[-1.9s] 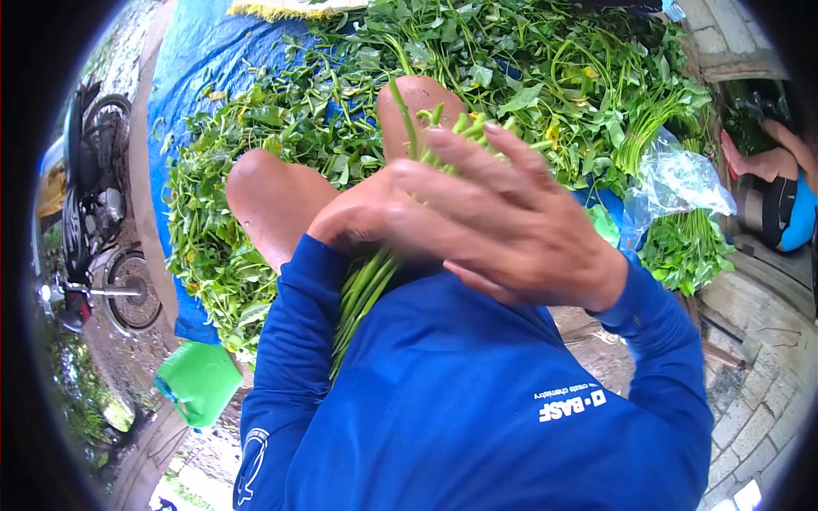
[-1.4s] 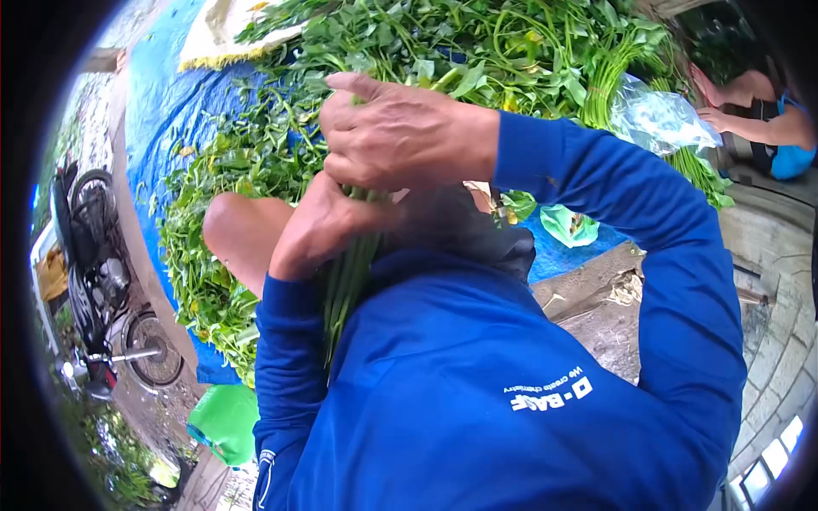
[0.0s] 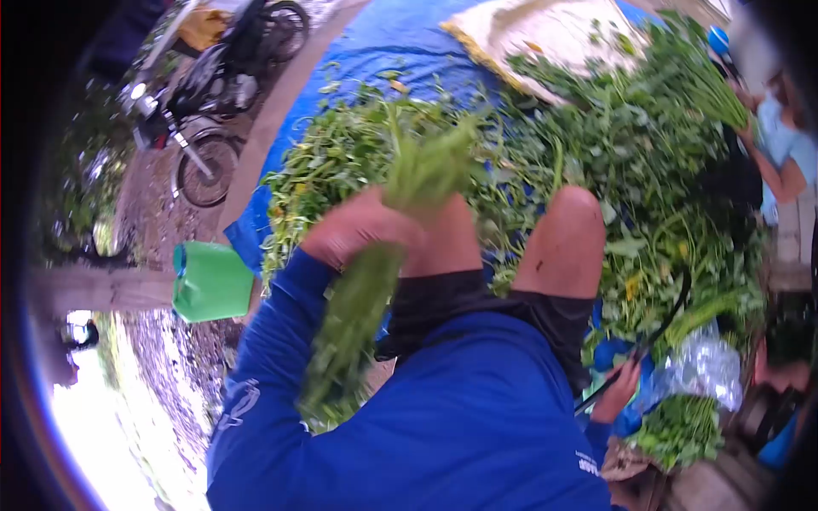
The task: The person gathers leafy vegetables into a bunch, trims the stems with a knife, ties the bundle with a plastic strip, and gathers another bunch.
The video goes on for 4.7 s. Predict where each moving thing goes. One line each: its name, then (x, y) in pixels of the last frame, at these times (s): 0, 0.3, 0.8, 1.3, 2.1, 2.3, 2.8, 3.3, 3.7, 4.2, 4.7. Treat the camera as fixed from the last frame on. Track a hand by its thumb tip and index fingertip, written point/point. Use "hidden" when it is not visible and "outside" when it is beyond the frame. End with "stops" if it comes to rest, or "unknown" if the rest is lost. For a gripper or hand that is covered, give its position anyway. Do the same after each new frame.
thick bunch of water spinach: (377, 262) (443, 282) (426, 286) (409, 271) (400, 287) (400, 274) (482, 276) (496, 265) stops
curved knife with red-tipped handle: (642, 347) (642, 286) (569, 265) (542, 250) (494, 202) (597, 207) (582, 330) (596, 347) (611, 366) (637, 399) (637, 399)
left hand: (408, 218)/(420, 210) (491, 274)/(508, 241) (468, 262)/(483, 229) (443, 249)/(458, 219) (384, 289)/(431, 263) (405, 262)/(437, 236) (516, 237)/(530, 215) (524, 229)/(540, 214) (525, 228)/(538, 213) (515, 231)/(531, 214) (530, 241)/(543, 219)
right hand: (625, 362)/(624, 352) (634, 323)/(640, 294) (569, 277)/(568, 246) (550, 267)/(543, 233) (515, 227)/(514, 193) (594, 231)/(601, 211) (580, 343)/(587, 340) (571, 208)/(562, 223) (561, 205)/(559, 200) (557, 205)/(547, 210) (560, 214)/(558, 186)

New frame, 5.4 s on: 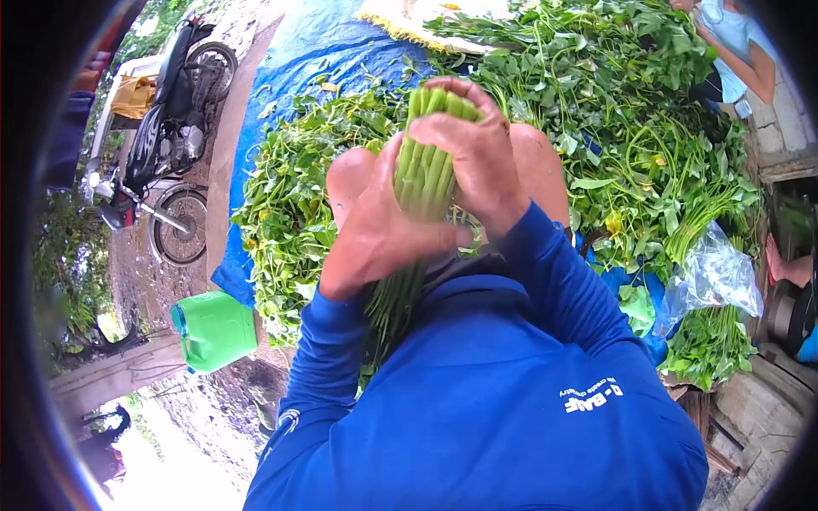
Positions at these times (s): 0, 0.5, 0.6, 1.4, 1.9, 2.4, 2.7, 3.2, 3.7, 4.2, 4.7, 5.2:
thick bunch of water spinach: (412, 211) (254, 225) (194, 222) (457, 243) (487, 240) (491, 230) (493, 233) (489, 217) (496, 234) (501, 243) (517, 262) (506, 254)
left hand: (461, 212)/(445, 168) (207, 183)/(213, 160) (118, 198)/(121, 170) (517, 265)/(514, 247) (536, 269)/(533, 262) (535, 264)/(537, 252) (536, 270)/(542, 254) (530, 258)/(536, 205) (521, 145)/(555, 193) (532, 188)/(523, 194) (545, 207)/(532, 204) (539, 256)/(537, 238)
right hand: (416, 123)/(427, 88) (455, 106)/(443, 79) (523, 102)/(513, 89) (644, 336)/(644, 335) (637, 321)/(635, 319) (664, 330)/(666, 325) (630, 284)/(620, 263) (524, 218)/(532, 179) (536, 234)/(542, 195) (536, 242)/(544, 208) (617, 258)/(598, 223) (538, 236)/(532, 193)

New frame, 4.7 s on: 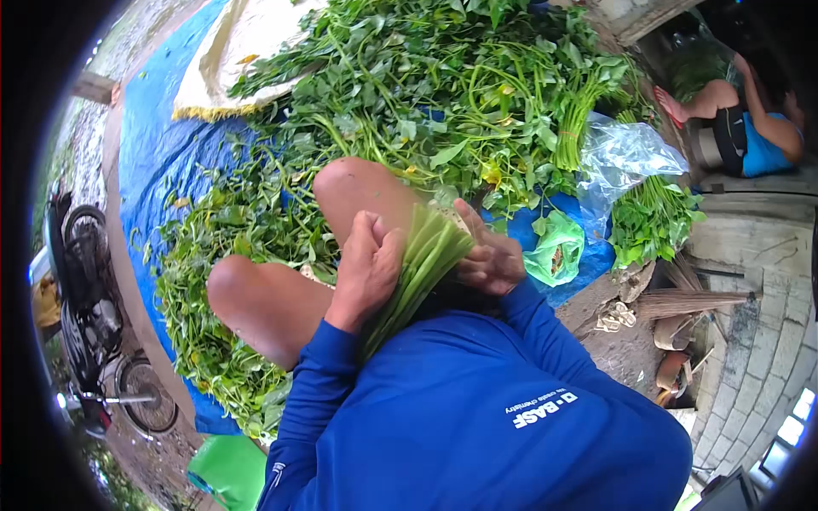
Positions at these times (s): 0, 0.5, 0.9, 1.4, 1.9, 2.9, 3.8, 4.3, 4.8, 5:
thick bunch of water spinach: (412, 278) (393, 281) (379, 283) (369, 297) (333, 308) (661, 56) (728, 129) (707, 175) stops
thin green tie band: hidden hidden (396, 283) (370, 299) (318, 301) hidden hidden hidden hidden hidden
left hand: (393, 231)/(381, 235) (411, 285)/(400, 267) (330, 247)/(360, 254) (354, 296)/(349, 246) (326, 348)/(346, 283) (146, 301)/(152, 290) (190, 252)/(191, 250) (62, 291)/(61, 258) unknown
right hand: (496, 230)/(459, 205) (365, 314)/(320, 297) (448, 266)/(441, 261) (395, 255)/(381, 278) (315, 338)/(288, 284) unknown

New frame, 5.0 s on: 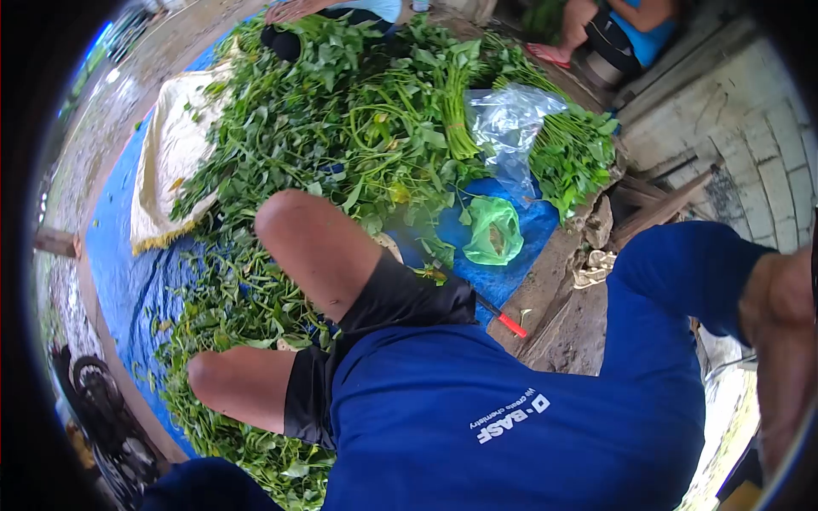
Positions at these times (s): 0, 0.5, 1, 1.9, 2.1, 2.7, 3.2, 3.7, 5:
loose handful of leafy stalks: hidden hidden (284, 218) (267, 184) (236, 170) (256, 170) (233, 244) stops
small bunch of water spinach stalks: hidden hidden hidden hidden hidden hidden (259, 166) (185, 225) (183, 315)
clump of leaf and stem scraps: hidden hidden (317, 292) (317, 292) (315, 286) (199, 337) (204, 346) (204, 346) hidden
left hand: (273, 399)/(261, 391) (250, 356)/(240, 344) (135, 311)/(124, 306) (310, 307)/(292, 282) (344, 307)/(326, 275) (192, 349)/(187, 355) (156, 361)/(157, 363) (194, 237)/(205, 232) (166, 308)/(174, 300)

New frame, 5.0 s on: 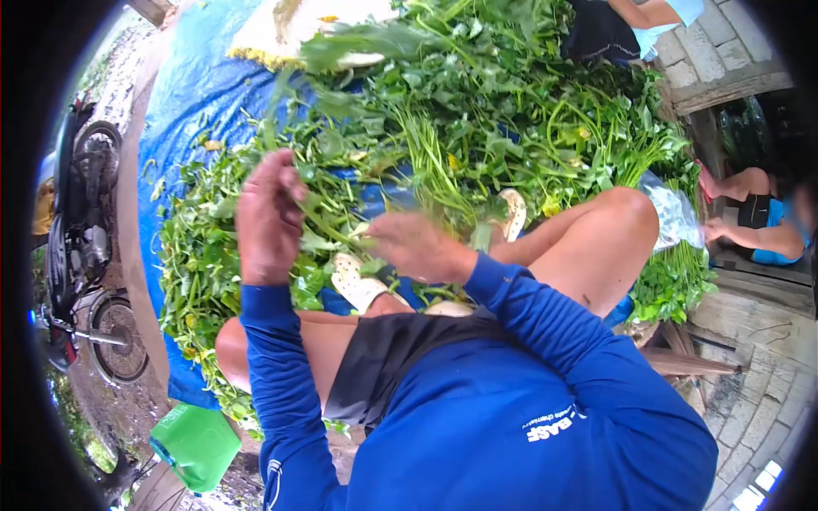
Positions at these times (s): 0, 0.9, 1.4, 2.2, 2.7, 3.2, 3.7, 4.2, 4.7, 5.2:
small bunch of water spinach stalks: (291, 185) (273, 159) (311, 148) (366, 173) (318, 179) (287, 187) (263, 176) (264, 158) (281, 155) (290, 156)
left hand: (272, 159)/(290, 155) (272, 151)/(288, 151) (318, 156)/(336, 160) (357, 163)/(379, 176) (302, 150)/(321, 160) (262, 164)/(279, 169) (244, 150)/(263, 158) (265, 150)/(283, 165) (282, 145)/(302, 164) (297, 147)/(315, 167)
right hand: (371, 255)/(372, 250) (470, 138)/(473, 140) (489, 127)/(485, 127) (389, 198)/(385, 200) (396, 243)/(383, 226) (398, 268)/(389, 256) (421, 191)/(421, 190) (442, 150)/(444, 149) (473, 101)/(475, 98) (500, 59)/(504, 65)

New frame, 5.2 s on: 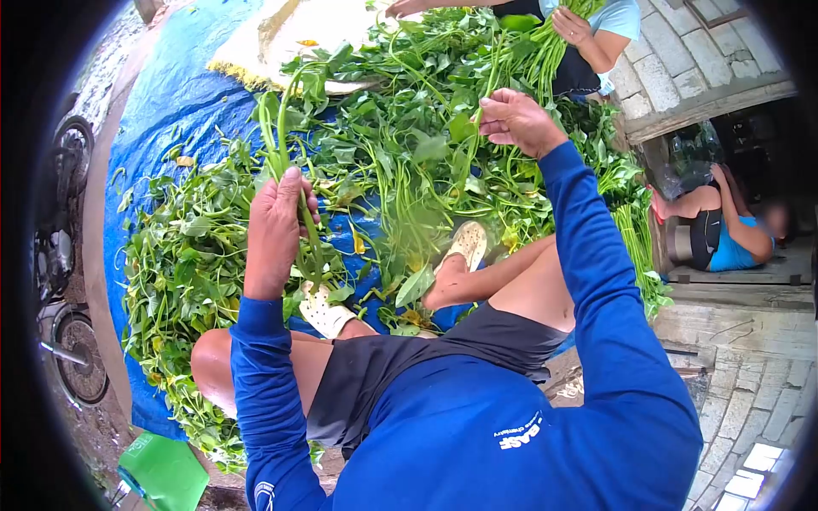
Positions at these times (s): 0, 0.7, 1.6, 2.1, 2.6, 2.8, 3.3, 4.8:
small bunch of water spinach stalks: (286, 176) (347, 187) (342, 218) (299, 198) (305, 193) (285, 193) (269, 190) (307, 190)
left hand: (295, 168)/(308, 190) (362, 183)/(373, 193) (344, 194)/(354, 203) (299, 179)/(311, 192) (300, 188)/(315, 207) (283, 179)/(291, 196) (274, 164)/(279, 186) (337, 189)/(343, 201)
right hand: (479, 100)/(480, 106) (373, 168)/(367, 171) (358, 232)/(360, 221) (391, 271)/(394, 261) (378, 209)/(371, 213) (370, 260)/(364, 256) (401, 205)/(405, 204) (394, 195)/(392, 184)

